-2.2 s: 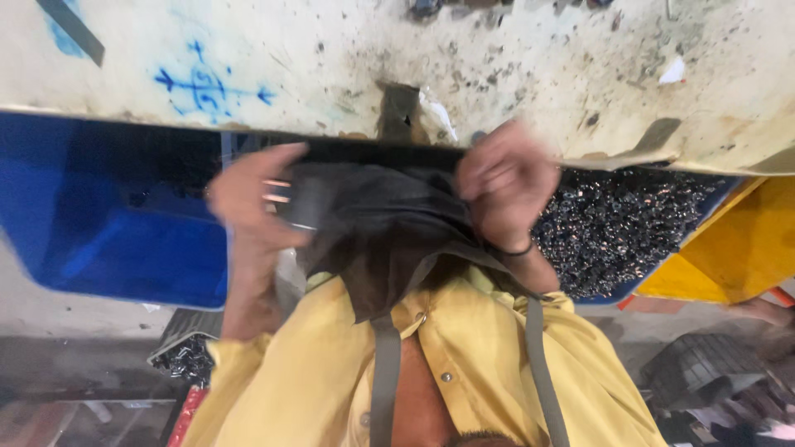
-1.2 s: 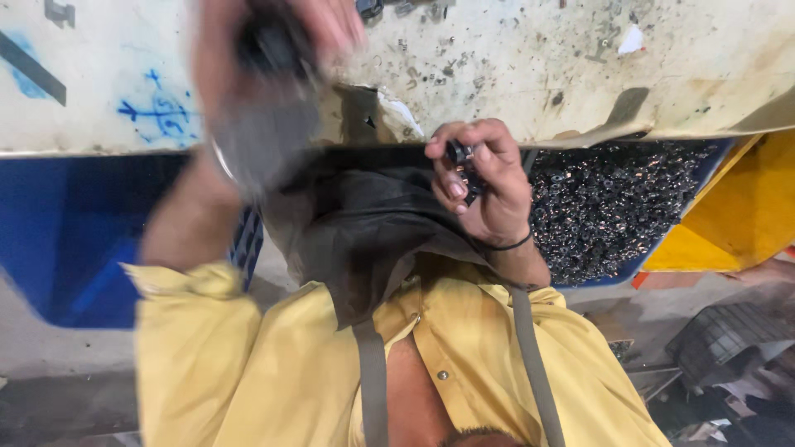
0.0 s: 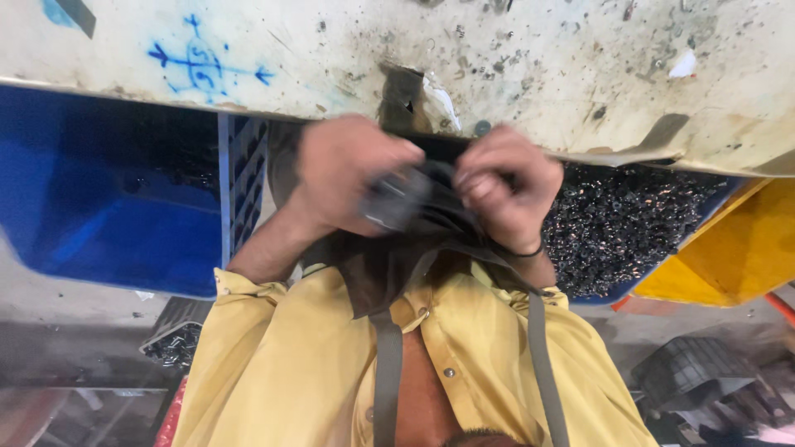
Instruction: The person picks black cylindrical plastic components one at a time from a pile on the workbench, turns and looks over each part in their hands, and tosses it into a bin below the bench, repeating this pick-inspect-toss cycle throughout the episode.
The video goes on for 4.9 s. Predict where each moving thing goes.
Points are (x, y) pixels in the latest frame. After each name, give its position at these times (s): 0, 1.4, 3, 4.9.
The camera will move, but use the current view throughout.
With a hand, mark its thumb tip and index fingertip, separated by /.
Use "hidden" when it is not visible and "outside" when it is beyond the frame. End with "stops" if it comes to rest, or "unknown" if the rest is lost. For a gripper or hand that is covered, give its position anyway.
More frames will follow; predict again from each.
handful of small black switch caps: hidden (470, 165) (563, 121) (505, 141)
left hand: (405, 201)/(401, 141) (450, 173)/(446, 156) outside outside
right hand: (498, 169)/(496, 148) (488, 159)/(482, 141) (584, 126)/(572, 90) (525, 151)/(524, 129)

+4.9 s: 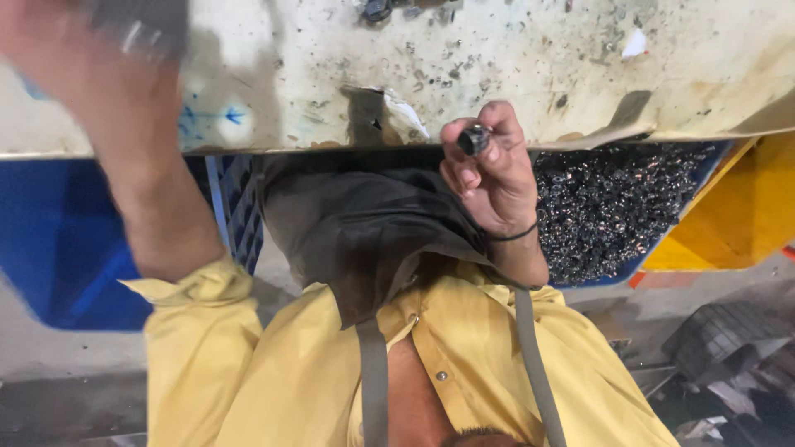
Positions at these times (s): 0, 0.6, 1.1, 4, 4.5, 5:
black cylindrical lock barrel: (118, 12) (413, 194) (417, 219) hidden hidden hidden
handful of small black switch caps: hidden hidden hidden (651, 236) (607, 202) (517, 202)
left hand: (166, 9)/outside (424, 210)/(428, 126) (416, 237)/(449, 134) outside unknown
right hand: (494, 147)/(490, 126) (441, 189)/(446, 188) (428, 206)/(434, 201) (715, 208)/(712, 193) (642, 195)/(639, 182) (521, 209)/(532, 195)

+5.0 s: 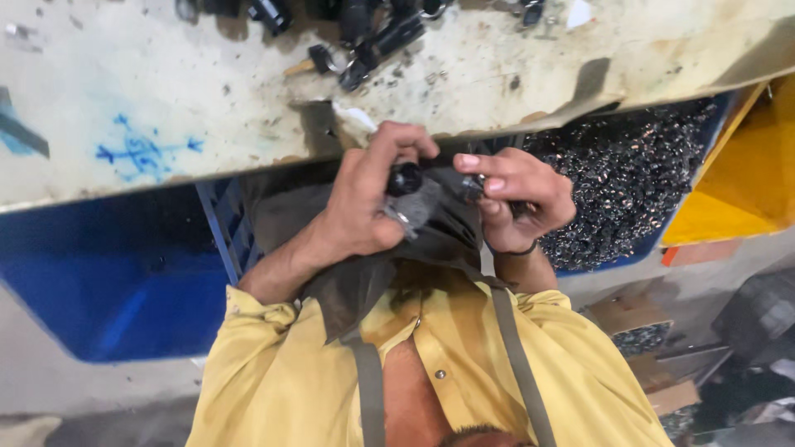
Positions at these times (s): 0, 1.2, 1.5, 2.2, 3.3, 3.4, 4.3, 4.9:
black cylindrical lock barrel: (404, 179) (172, 209) hidden hidden hidden hidden hidden hidden
black cylindrical lock barrel: hidden hidden hidden hidden (383, 222) (319, 214) hidden hidden
black cylindrical lock barrel: hidden hidden hidden hidden hidden hidden (185, 36) (372, 207)
handful of small black switch caps: (478, 189) (452, 176) (473, 117) (503, 107) hidden hidden (424, 153) hidden
left hand: (423, 201)/(424, 147) (192, 187)/(148, 187) (373, 51)/outside outside (390, 232)/(393, 133) (327, 234)/(304, 164) (241, 69)/(180, 6) (385, 233)/(377, 132)
right hand: (483, 195)/(494, 179) (458, 111)/(418, 114) (505, 88)/(466, 54) (532, 75)/(517, 54) (401, 207)/(383, 198) (384, 200)/(362, 189) (445, 143)/(425, 114) (381, 210)/(381, 198)

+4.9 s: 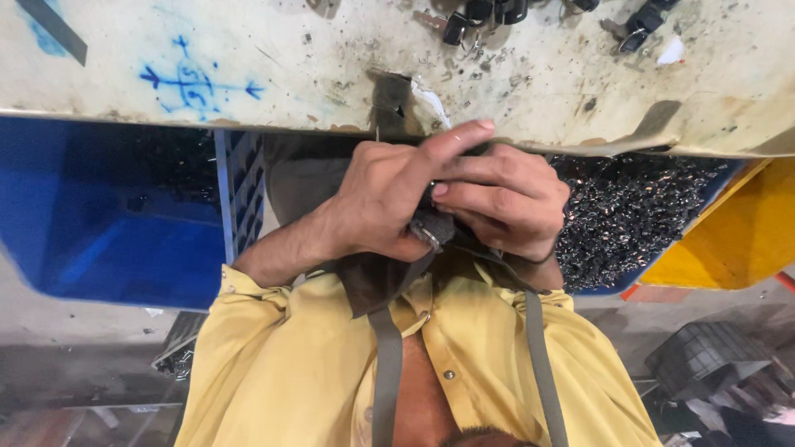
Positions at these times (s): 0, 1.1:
left hand: (427, 224)/(468, 128) (319, 3)/outside
right hand: (438, 203)/(446, 192) (514, 165)/(515, 135)

